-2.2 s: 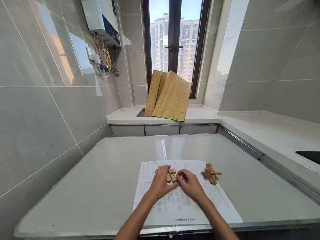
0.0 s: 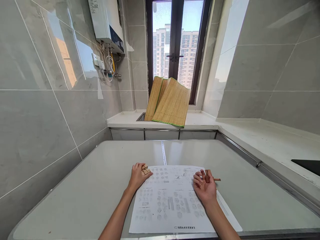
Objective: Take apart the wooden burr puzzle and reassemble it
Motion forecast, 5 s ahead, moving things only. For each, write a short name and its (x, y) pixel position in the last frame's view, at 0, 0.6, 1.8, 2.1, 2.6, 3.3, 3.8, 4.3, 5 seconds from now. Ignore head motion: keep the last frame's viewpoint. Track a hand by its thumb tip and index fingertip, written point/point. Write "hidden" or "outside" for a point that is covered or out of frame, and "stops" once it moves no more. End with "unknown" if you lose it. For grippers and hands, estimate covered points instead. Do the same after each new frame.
brown wooden slat with oval slot: (209, 176) (187, 171) (178, 169) (179, 168) (178, 169) (181, 167) (180, 167) (178, 170) (179, 170)
left hand: (152, 173)/(146, 166) (181, 178)/(177, 166) (183, 178)/(178, 164) (183, 177)/(178, 165) (182, 177)/(178, 165) (177, 169)/(177, 162) (178, 170)/(181, 167) (180, 171)/(175, 165) (185, 182)/(180, 166)
right hand: (206, 170)/(203, 173) (182, 175)/(179, 177) (184, 173)/(178, 174) (183, 174)/(177, 174) (180, 176)/(174, 175) (184, 173)/(179, 180) (184, 172)/(179, 177) (187, 171)/(183, 172) (187, 172)/(183, 173)

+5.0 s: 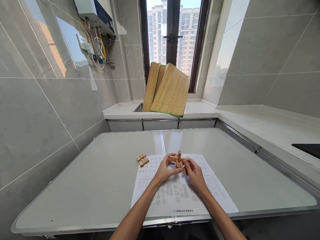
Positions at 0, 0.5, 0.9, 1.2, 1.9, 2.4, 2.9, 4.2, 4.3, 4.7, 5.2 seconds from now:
brown wooden slat with oval slot: (176, 159) (178, 161) (176, 157) (168, 152) (170, 156) (165, 154) (169, 156) (174, 157) (175, 157) hidden hidden
brown wooden slat with side notch: hidden hidden (187, 161) (181, 163) (177, 171) stops
brown wooden slat with notch and dark mark: (179, 162) (181, 167) (178, 163) (176, 162) (172, 159) (168, 157) (170, 160) (172, 169) (172, 169) (172, 168) (171, 173)
left hand: (182, 170)/(177, 155) (186, 176)/(178, 156) (182, 170)/(174, 152) (169, 155)/(167, 149) (174, 159)/(168, 152) (170, 159)/(164, 149) (175, 166)/(167, 152) (171, 170)/(182, 159) (170, 170)/(183, 159) (171, 168)/(183, 160) (168, 171)/(182, 164)
right hand: (184, 160)/(180, 162) (188, 157)/(176, 158) (192, 156)/(185, 159) (177, 167)/(184, 156) (179, 159)/(177, 157) (171, 152)/(173, 157) (174, 155)/(176, 160) (174, 157)/(175, 160) (174, 157)/(175, 160) (175, 155)/(175, 159) (174, 158)/(176, 162)

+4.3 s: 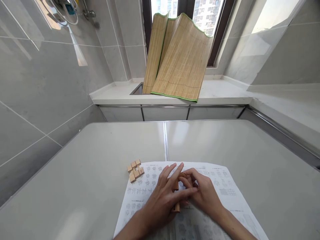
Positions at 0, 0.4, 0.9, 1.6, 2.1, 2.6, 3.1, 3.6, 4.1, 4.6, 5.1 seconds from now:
brown wooden slat with oval slot: (182, 176) hidden hidden (195, 176) (195, 175) (196, 173) (188, 181) (188, 184) (187, 189) (179, 188) (170, 191)
brown wooden slat with side notch: (185, 196) (185, 196) (185, 196) (185, 196) (185, 196) (187, 185) (174, 177) (179, 182) (179, 186) (172, 189) hidden
brown wooden slat with notch and dark mark: (177, 201) (176, 201) (176, 212) (173, 182) (176, 183) (176, 179) (174, 176) (173, 173) (172, 170) hidden hidden
left hand: (174, 197)/(197, 188) (176, 195)/(198, 190) (171, 203)/(197, 200) (174, 190)/(175, 173) (174, 189)/(181, 176) (179, 193)/(185, 190) (173, 186)/(176, 169) (178, 199)/(183, 175) (186, 204)/(187, 175) (180, 205)/(186, 174) (171, 199)/(183, 183)
right hand: (182, 177)/(182, 181) (183, 175)/(183, 179) (181, 179)/(185, 186) (195, 160)/(200, 173) (196, 159)/(198, 171) (198, 158)/(200, 171) (188, 166)/(188, 170) (188, 170)/(189, 174) (186, 172)/(184, 175) (185, 175)/(180, 176) (184, 176)/(179, 176)

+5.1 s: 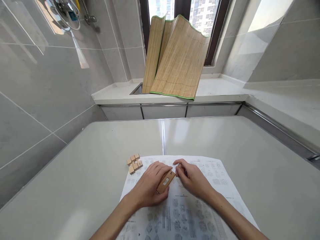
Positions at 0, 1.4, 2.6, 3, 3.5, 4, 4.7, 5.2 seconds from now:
brown wooden slat with oval slot: (166, 182) (141, 198) stops
pale notched wooden block: (130, 166) (130, 166) (130, 166) (130, 169) (130, 168) (149, 171) (167, 175) (164, 172)
pale notched wooden block: (134, 163) (134, 163) (134, 163) (134, 166) (133, 165) (153, 168) (172, 174) (172, 174)
pale wooden block with wide notch: (138, 161) (138, 161) (138, 161) (138, 164) (138, 164) (158, 167) (179, 176) (180, 174)
left hand: (166, 187)/(176, 172) (116, 171)/(118, 170) (116, 171)/(119, 171) (135, 171)/(131, 158) (138, 169)/(133, 156) (160, 177)/(155, 157) (173, 191)/(168, 166) (167, 182)/(165, 159)
right hand: (179, 168)/(174, 168) (174, 172)/(171, 176) (172, 171)/(170, 175) (173, 171)/(171, 175) (174, 170)/(171, 175) (174, 165)/(172, 170) (177, 164)/(175, 163) (176, 184)/(174, 166)

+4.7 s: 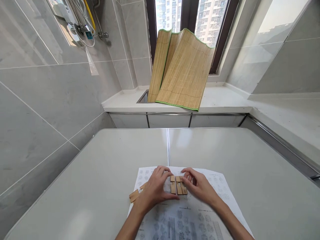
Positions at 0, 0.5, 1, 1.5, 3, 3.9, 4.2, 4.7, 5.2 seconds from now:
pale notched wooden block: (173, 185) (170, 181) (172, 181) (170, 180) (170, 177) (170, 177) (170, 174) (173, 179) (174, 178)
pale wooden block with wide notch: (184, 186) (185, 184) (181, 179) (178, 181) (174, 182) stops
left hand: (179, 202)/(175, 178) (173, 193)/(172, 171) (179, 193)/(173, 173) (175, 189)/(172, 173) (168, 188)/(170, 172) (173, 186)/(168, 172) (177, 188)/(170, 170) (180, 192)/(174, 171) (179, 191)/(173, 171)
right hand: (183, 177)/(181, 175) (182, 196)/(180, 177) (180, 189)/(179, 169) (174, 191)/(176, 172) (170, 191)/(178, 177) (168, 191)/(176, 178) (177, 182)/(176, 173) (179, 177)/(178, 182) (180, 177)/(178, 182)

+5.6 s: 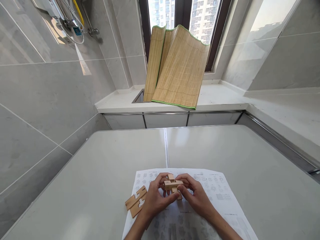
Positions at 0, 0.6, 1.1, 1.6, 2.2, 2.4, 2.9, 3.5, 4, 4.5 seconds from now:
pale notched wooden block: (173, 183) (172, 191) (173, 197) stops
pale notched wooden block: (179, 197) (179, 197) (179, 190) (173, 186) (175, 187) (175, 186) (176, 186) (172, 177) (169, 180) (177, 193)
pale wooden block with wide notch: (173, 184) (180, 169) (180, 170) (178, 178) (181, 178) (176, 182) (175, 188) (179, 179) (176, 181) (175, 183)
left hand: (178, 194)/(173, 179) (176, 200)/(174, 183) (182, 202)/(179, 180) (178, 193)/(169, 173) (179, 195)/(173, 174) (179, 195)/(173, 174) (178, 198)/(174, 175) (175, 186)/(178, 187) (173, 182)/(177, 186) (174, 184)/(178, 184)
right hand: (179, 184)/(175, 182) (186, 170)/(184, 173) (185, 170)/(183, 170) (185, 177)/(181, 179) (187, 174)/(183, 177) (183, 179)/(180, 183) (180, 182)/(183, 187) (177, 186)/(174, 184) (180, 183)/(180, 181) (180, 180)/(178, 181)

